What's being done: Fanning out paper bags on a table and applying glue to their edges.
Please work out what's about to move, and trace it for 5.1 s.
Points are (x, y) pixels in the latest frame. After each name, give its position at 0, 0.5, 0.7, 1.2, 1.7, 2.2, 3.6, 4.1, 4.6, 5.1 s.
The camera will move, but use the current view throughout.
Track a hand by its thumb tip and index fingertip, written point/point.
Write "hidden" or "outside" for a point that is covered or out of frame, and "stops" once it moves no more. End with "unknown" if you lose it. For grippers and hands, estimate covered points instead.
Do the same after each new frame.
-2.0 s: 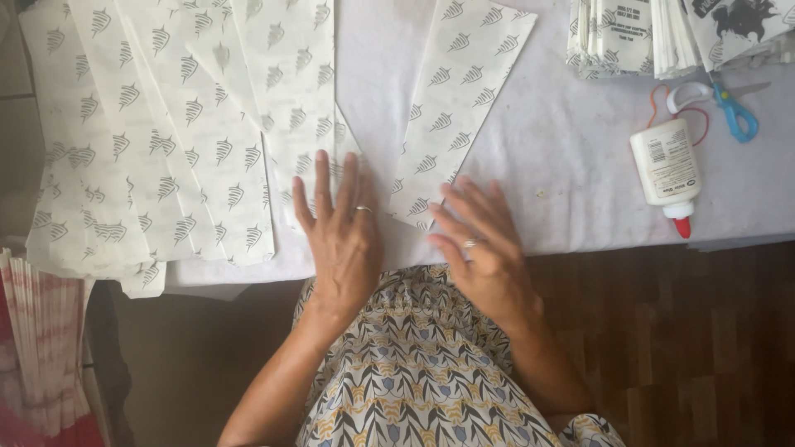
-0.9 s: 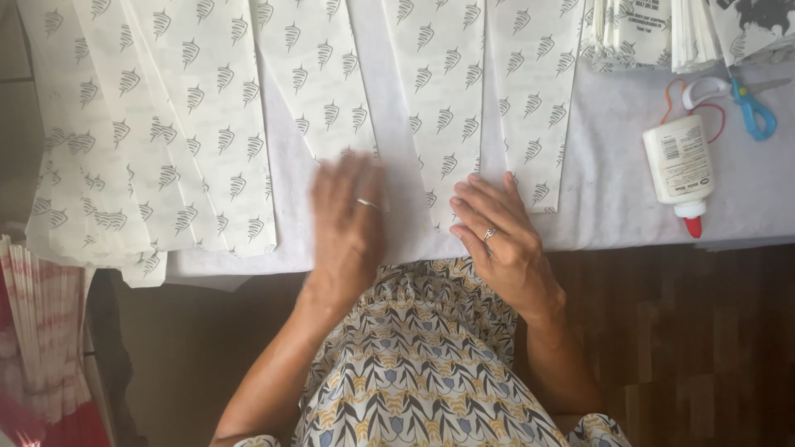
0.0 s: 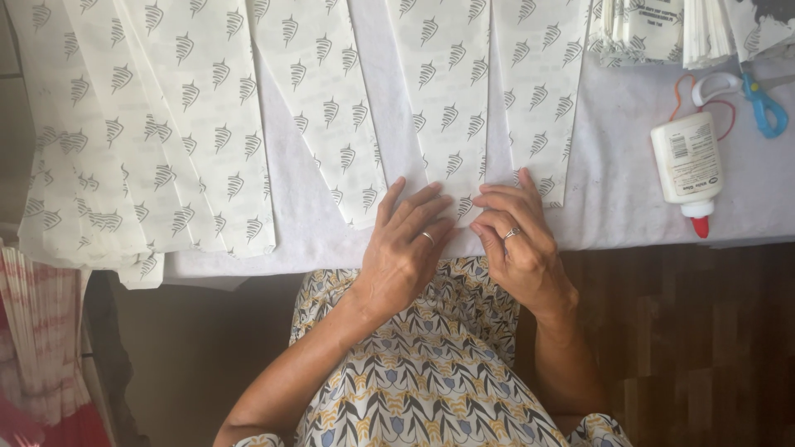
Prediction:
white leaf-print paper bag: (446, 99) (445, 102) (445, 104) (444, 103) (443, 100) (469, 90) (492, 93) stops
white leaf-print paper bag: (318, 106) (318, 106) (318, 106) (318, 106) (318, 106) (318, 106) (419, 91) (419, 96) (419, 93) (425, 94)
white leaf-print paper bag: (212, 122) (212, 122) (212, 122) (212, 122) (212, 122) (212, 122) (212, 122) (212, 122) (201, 116) (340, 93)
left hand: (458, 229)/(453, 225) (451, 230)/(448, 229) (450, 227)/(447, 228) (438, 224)/(443, 210) (440, 223)/(453, 200) (464, 211)/(484, 177) (417, 228)/(421, 209) (412, 214)/(409, 208) (254, 211)/(270, 170) (374, 175)/(382, 138)
right hand: (471, 223)/(476, 224) (469, 227)/(475, 228) (468, 224)/(475, 228) (466, 220)/(477, 219) (485, 217)/(479, 209) (534, 209)/(536, 180) (436, 227)/(431, 210) (435, 212)/(437, 212) (439, 213)/(421, 199) (438, 216)/(417, 195)

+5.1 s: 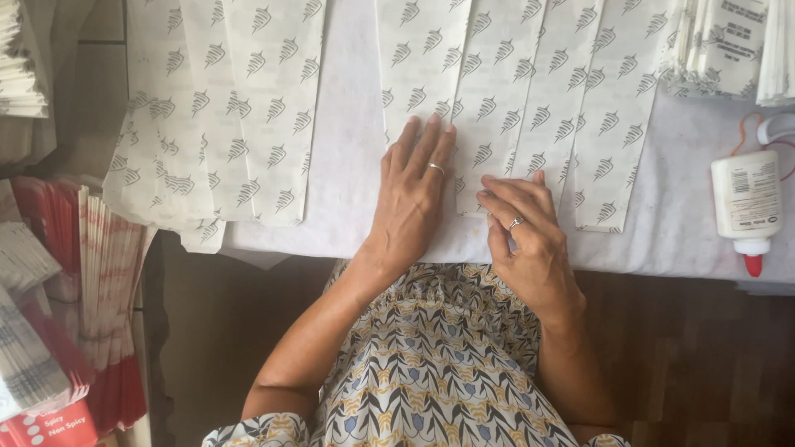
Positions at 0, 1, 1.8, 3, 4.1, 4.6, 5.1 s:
white leaf-print paper bag: (278, 102) (278, 102) (333, 81) (356, 89) (371, 91) stops
white leaf-print paper bag: hidden hidden (233, 102) (233, 102) (303, 95) (308, 91) (315, 90)
left hand: (436, 168)/(452, 134) (414, 204)/(412, 202) (327, 190)/(354, 144) (352, 193)/(353, 184) (316, 215)/(306, 194) (311, 196)/(304, 186) (295, 189)/(309, 176)
right hand: (494, 215)/(477, 192) (430, 208)/(433, 206) (443, 209)/(419, 186) (375, 195)/(378, 193) (333, 210)/(323, 198) (320, 201)/(325, 199) (338, 195)/(328, 191)

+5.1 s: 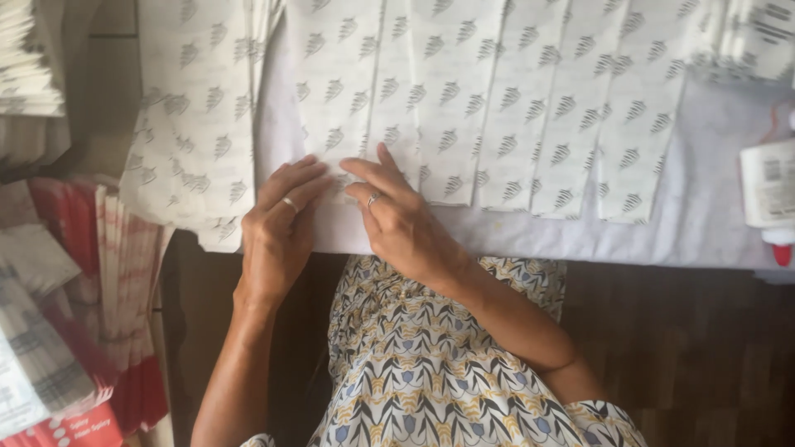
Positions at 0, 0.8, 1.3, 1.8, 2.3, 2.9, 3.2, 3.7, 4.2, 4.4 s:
white glue bottle with red tip: (771, 191) outside (720, 232) (712, 234) (719, 232) (755, 241) (680, 219) (623, 216) (629, 217) (639, 220)
left hand: (317, 192)/(331, 179) (632, 198)/(617, 203) (609, 228)/(617, 204) (618, 232)/(618, 203) (620, 200)/(625, 198) (586, 185)/(587, 181) (564, 204)/(558, 199) (555, 231)/(572, 194) (565, 201)/(571, 193) (564, 196)/(568, 194)
right hand: (360, 198)/(350, 194) (778, 235)/outside (690, 239)/(745, 235) (683, 241)/(738, 240) (691, 239)/(741, 238) (730, 249)/(784, 228) (660, 230)/(702, 217) (606, 227)/(655, 204) (608, 230)/(658, 209) (622, 231)/(677, 209)

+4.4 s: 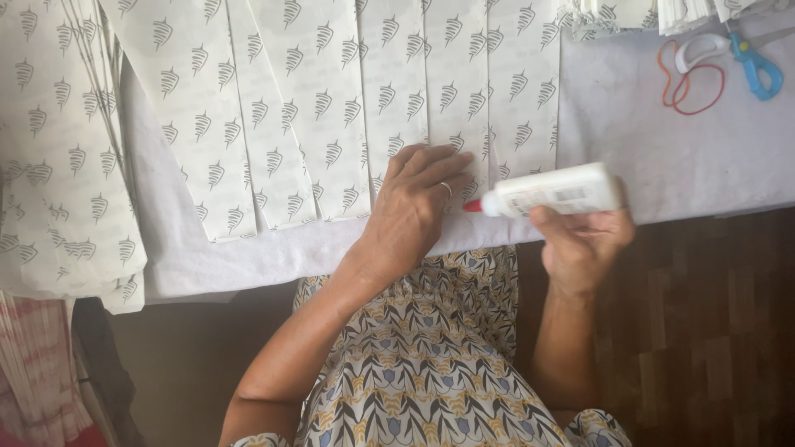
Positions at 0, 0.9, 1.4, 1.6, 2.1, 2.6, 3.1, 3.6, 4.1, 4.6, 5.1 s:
white glue bottle with red tip: (548, 194) (457, 196) (496, 193) (456, 195) (498, 191) (382, 200) (425, 198) (448, 193) (346, 200) (344, 198) (303, 209)
left hand: (462, 186)/(466, 182) (405, 225)/(399, 190) (397, 204)/(397, 189) (391, 199)/(397, 188) (328, 198)/(336, 193) (335, 235)/(328, 203) (333, 218)/(331, 199) (307, 210)/(324, 206) (265, 234)/(256, 217) (270, 235)/(255, 213) (248, 219)/(255, 214)
right hand: (537, 205)/(583, 175) (457, 211)/(482, 182) (489, 208)/(522, 180) (455, 208)/(481, 178) (488, 206)/(527, 171) (390, 216)/(404, 184) (427, 211)/(450, 179) (446, 206)/(471, 172) (358, 213)/(372, 181) (357, 212)/(368, 178) (323, 221)/(330, 187)

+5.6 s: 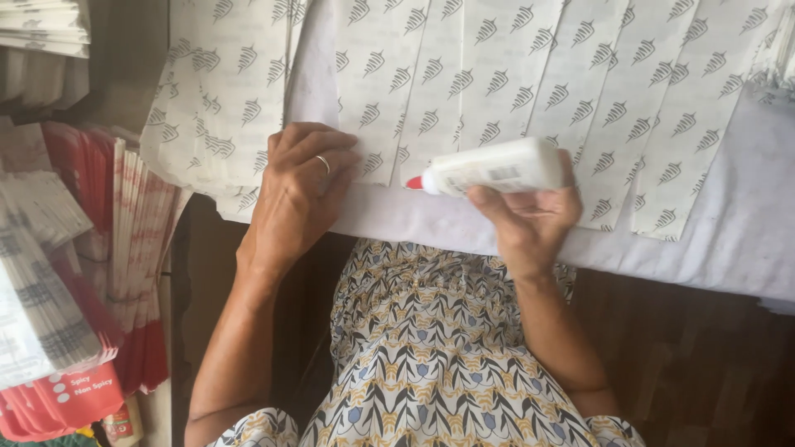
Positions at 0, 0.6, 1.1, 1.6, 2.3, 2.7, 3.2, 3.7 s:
white glue bottle with red tip: (492, 169) (405, 162) (411, 161) (569, 172) outside stops
left hand: (353, 165)/(357, 161) (354, 190)/(355, 162) (342, 168)/(354, 165) (339, 163)/(365, 162) (589, 228)/(605, 225) (645, 227)/(664, 213) (645, 236)/(658, 230) (657, 226)/(642, 232)
right hand: (483, 189)/(518, 156) (397, 186)/(420, 150) (401, 184)/(427, 151) (556, 198)/(600, 160) (656, 227)/(666, 207) (691, 238)/(702, 217) (697, 237)/(701, 232) (706, 234)/(703, 231)

